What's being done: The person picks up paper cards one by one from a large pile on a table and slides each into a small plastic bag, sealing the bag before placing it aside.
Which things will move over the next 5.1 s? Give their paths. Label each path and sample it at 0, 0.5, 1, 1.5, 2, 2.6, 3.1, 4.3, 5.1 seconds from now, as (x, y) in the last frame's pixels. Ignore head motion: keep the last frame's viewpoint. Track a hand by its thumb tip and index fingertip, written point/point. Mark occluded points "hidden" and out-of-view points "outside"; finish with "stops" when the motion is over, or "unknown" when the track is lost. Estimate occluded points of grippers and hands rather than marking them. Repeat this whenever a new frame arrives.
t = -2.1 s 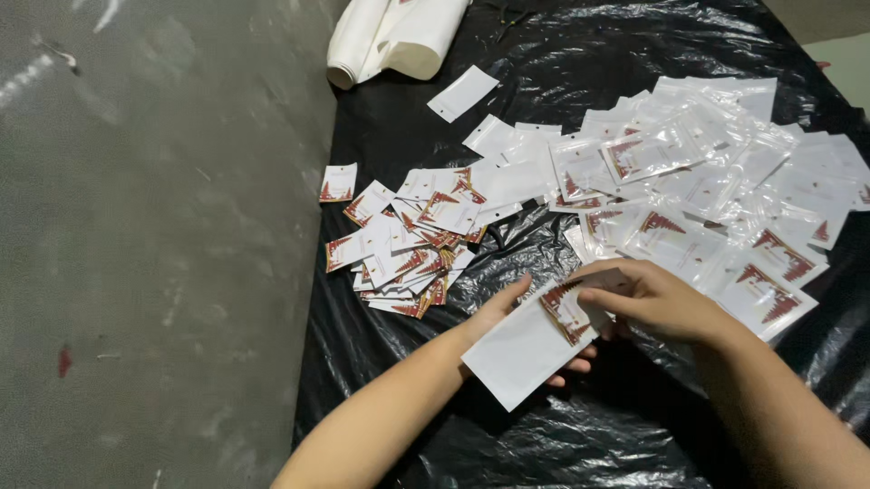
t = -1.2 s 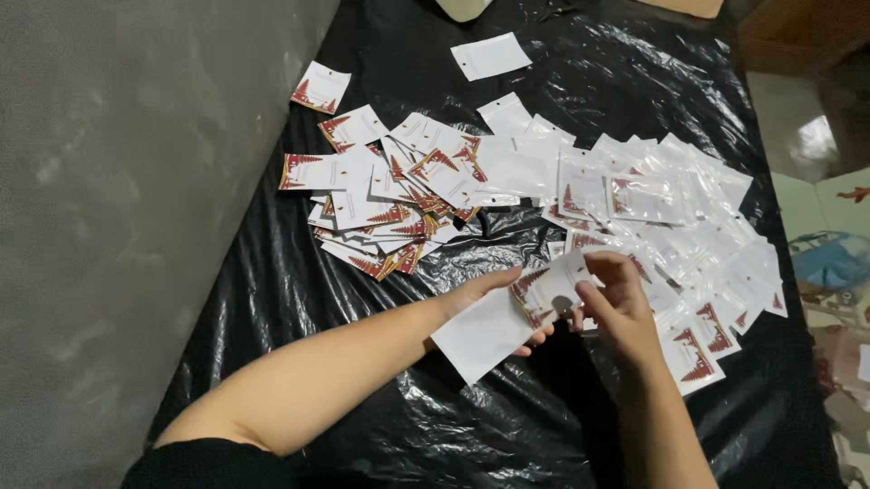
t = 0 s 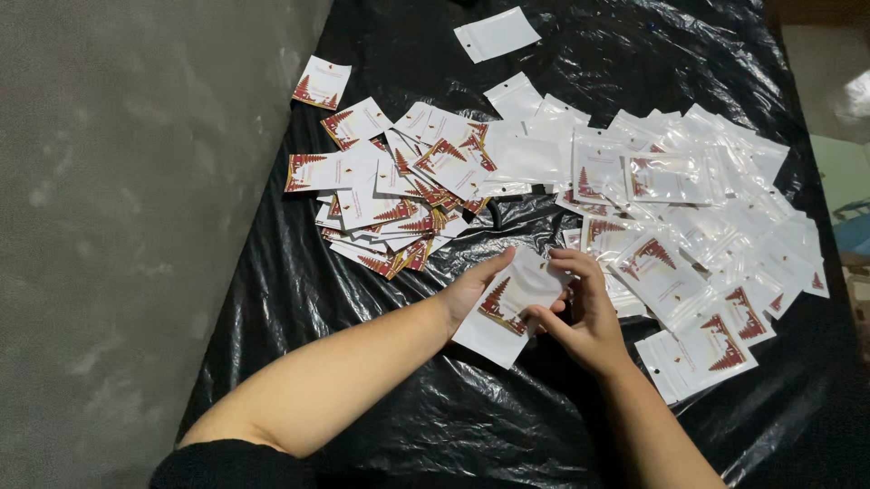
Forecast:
white plastic zip bag: (508, 310) (506, 316) (505, 319) (535, 315) (531, 313) (530, 310) (527, 306) (702, 278) (702, 278)
white card with red print: (522, 295) (510, 309) (498, 327) (533, 326) (529, 323) (528, 320) (523, 316) (698, 265) (698, 265)
white plastic zip bag: (526, 153) (526, 153) (526, 153) (526, 153) (526, 153) (526, 153) (526, 153) (526, 153) (547, 153)
left hand: (516, 254)/(547, 275) (521, 255)/(555, 280) (524, 267)/(549, 292) (527, 277)/(530, 306) (541, 277)/(532, 298) (531, 273)/(527, 301) (531, 260)/(533, 295) (526, 275)/(540, 277) (540, 190)/(544, 143)
right hand: (532, 307)/(558, 261) (533, 313)/(546, 281) (533, 315)/(535, 300) (547, 290)/(571, 247) (545, 275)/(549, 283) (559, 270)/(549, 287) (570, 270)/(554, 295) (581, 270)/(568, 256) (565, 281)/(554, 274)

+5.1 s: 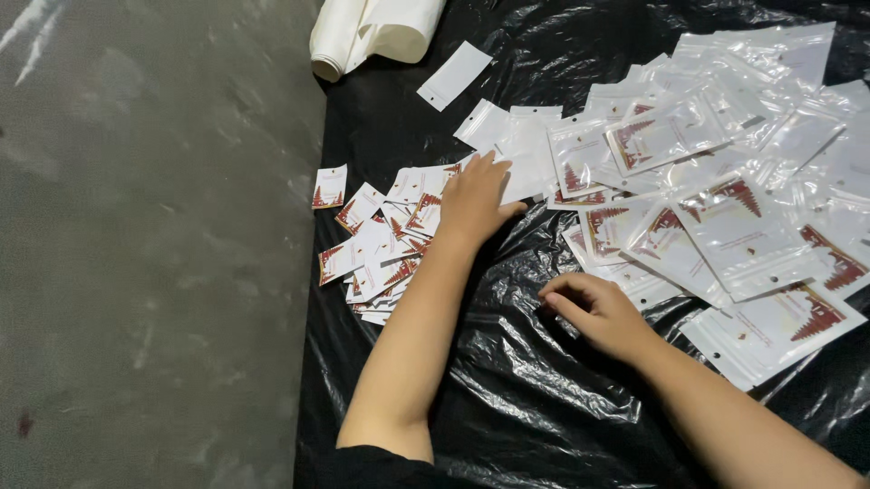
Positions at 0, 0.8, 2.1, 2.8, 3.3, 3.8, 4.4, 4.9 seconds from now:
white plastic zip bag: (517, 170) (515, 234) (496, 354) (451, 340) (458, 340) (398, 321) (365, 306) (377, 305)
white card with red print: hidden hidden hidden hidden hidden hidden (437, 246) (466, 276)
left hand: (520, 207)/(508, 164) (494, 215)/(517, 220) (544, 391)/(547, 362) (505, 375)/(459, 282) (513, 362)/(475, 294) (455, 305)/(426, 274) (389, 291)/(376, 278) (406, 294)/(394, 282)
right hand: (549, 296)/(540, 292) (611, 248)/(583, 236) (526, 360)/(512, 286) (536, 342)/(517, 296) (531, 359)/(512, 302) (530, 324)/(514, 312) (480, 275)/(472, 265) (492, 325)/(501, 325)

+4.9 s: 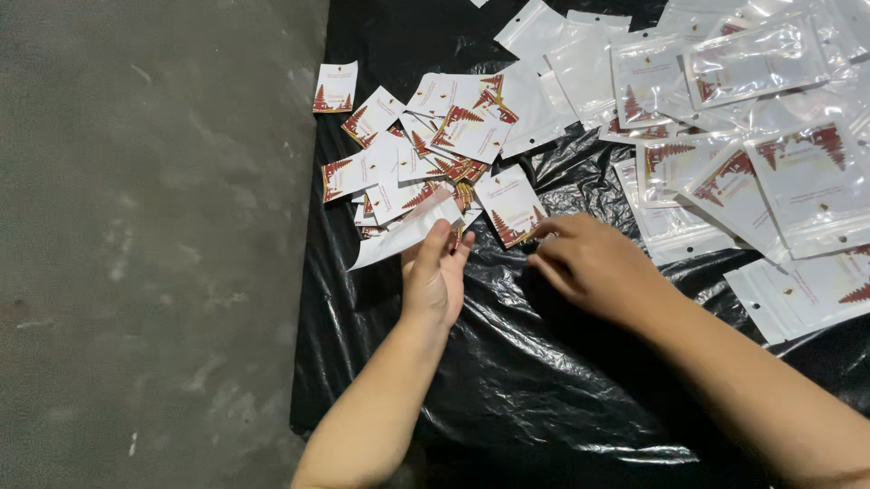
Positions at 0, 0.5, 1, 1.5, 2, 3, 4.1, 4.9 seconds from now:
white plastic zip bag: (406, 230) (428, 232) (446, 250) (460, 265) (484, 277) (496, 270) (485, 280) (496, 279)
white card with red print: (511, 205) (516, 227) (576, 218) (559, 243) (562, 270) (556, 251) (558, 263) (523, 275)
left hand: (446, 219)/(429, 204) (480, 243)/(457, 204) (511, 271)/(477, 212) (527, 287)/(479, 210) (543, 316)/(514, 226) (543, 319)/(454, 190) (530, 317)/(458, 201) (542, 336)/(525, 222)
right hand: (536, 262)/(544, 263) (520, 219)/(489, 188) (582, 207)/(593, 198) (566, 238)/(558, 223) (569, 256)/(558, 244) (573, 239)/(564, 211) (599, 238)/(571, 243) (575, 263)/(541, 262)

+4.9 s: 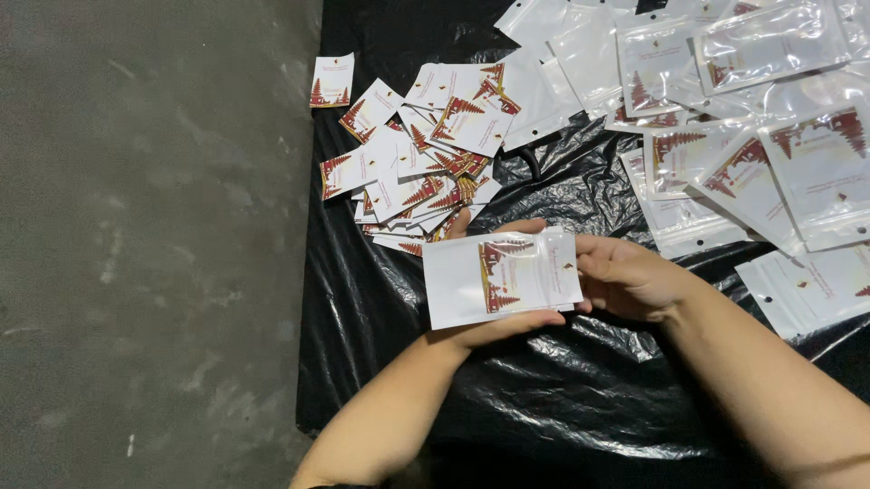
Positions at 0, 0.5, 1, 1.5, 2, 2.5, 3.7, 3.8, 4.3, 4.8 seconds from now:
white plastic zip bag: (500, 277) (514, 286) (521, 291) (535, 258) (545, 257) (545, 258) (520, 228) (522, 226) (550, 279) (547, 294)
white card with red print: (527, 273) (529, 281) (521, 288) (532, 258) (533, 256) (532, 257) (507, 233) (509, 232) (549, 291) (549, 306)
left hand: (548, 338)/(529, 220) (555, 334)/(561, 254) (566, 342)/(544, 231) (466, 243)/(489, 194) (483, 247)/(516, 216) (478, 242)/(512, 241) (484, 226)/(491, 215) (487, 230)/(489, 215) (534, 267)/(515, 236) (538, 264)/(527, 260)
right hand: (582, 259)/(546, 258) (564, 272)/(549, 262) (536, 280)/(531, 260) (567, 259)/(570, 252) (564, 254)/(585, 248) (561, 255)/(591, 249) (606, 202)/(571, 216) (580, 232)/(572, 212) (563, 251)/(567, 252) (548, 262)/(559, 250)

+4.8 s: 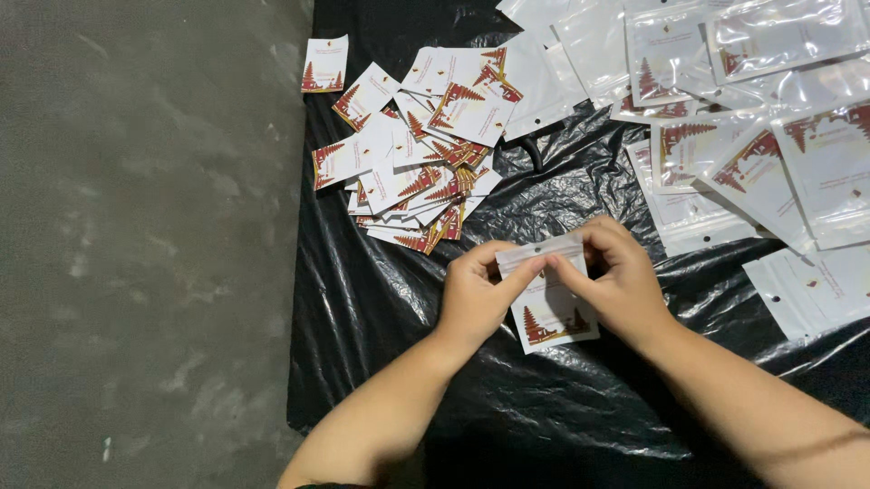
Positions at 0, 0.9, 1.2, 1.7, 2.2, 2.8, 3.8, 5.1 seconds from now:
white plastic zip bag: (548, 292) (543, 279) (537, 269) (712, 131) (758, 148) stops
white card with red print: (551, 304) (546, 291) (541, 282) (699, 138) (743, 146) stops
white plastic zip bag: (537, 84) (537, 84) (537, 84) (537, 84) (537, 84) (558, 83) (579, 250) (526, 309)
left hand: (541, 262)/(529, 257) (512, 241)/(525, 242) (497, 230)/(515, 237) (473, 228)/(503, 207) (509, 243)/(526, 230) (536, 160)/(536, 103) (564, 255)/(545, 224) (499, 238)/(554, 253)
right hand: (551, 260)/(562, 248) (568, 240)/(556, 242) (554, 266)/(550, 213) (678, 180)/(689, 158) (596, 215)/(574, 197) (594, 219)/(576, 207) (545, 303)/(617, 202) (585, 290)/(550, 232)

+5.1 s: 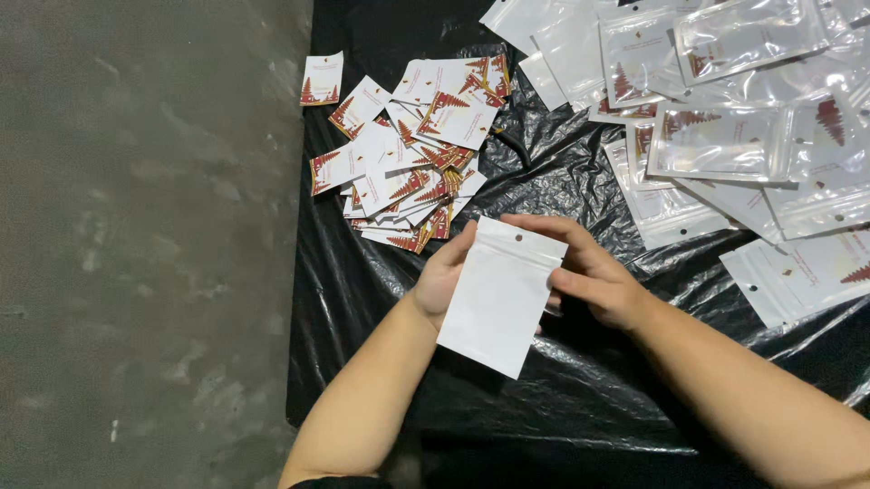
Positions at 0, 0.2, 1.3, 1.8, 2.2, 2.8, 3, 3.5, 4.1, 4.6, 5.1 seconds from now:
white plastic zip bag: (500, 296) (502, 286) (494, 301) (503, 317) (509, 306) (488, 304) (495, 321) (493, 309) (437, 260) (441, 261) (481, 263)
white card with red print: (468, 182) (468, 182) (468, 182) (468, 182) (468, 182) (468, 182) (468, 182) (451, 198) (497, 168) (546, 190) (544, 204)
left hand: (479, 233)/(531, 245) (471, 228)/(546, 250) (506, 245)/(549, 273) (529, 261)/(554, 291) (520, 259)/(542, 268) (491, 263)/(534, 253) (507, 292)/(555, 276) (497, 283)/(545, 265) (395, 226)/(456, 187) (399, 225)/(455, 190) (464, 226)/(502, 203)
right hand: (554, 276)/(522, 224) (546, 271)/(546, 210) (526, 298)/(527, 287) (534, 305)/(529, 319) (562, 253)/(540, 269) (525, 201)/(517, 197) (468, 206)/(461, 198) (444, 190)/(437, 190) (525, 176)/(526, 161) (567, 179)/(564, 158) (548, 181)/(548, 143)

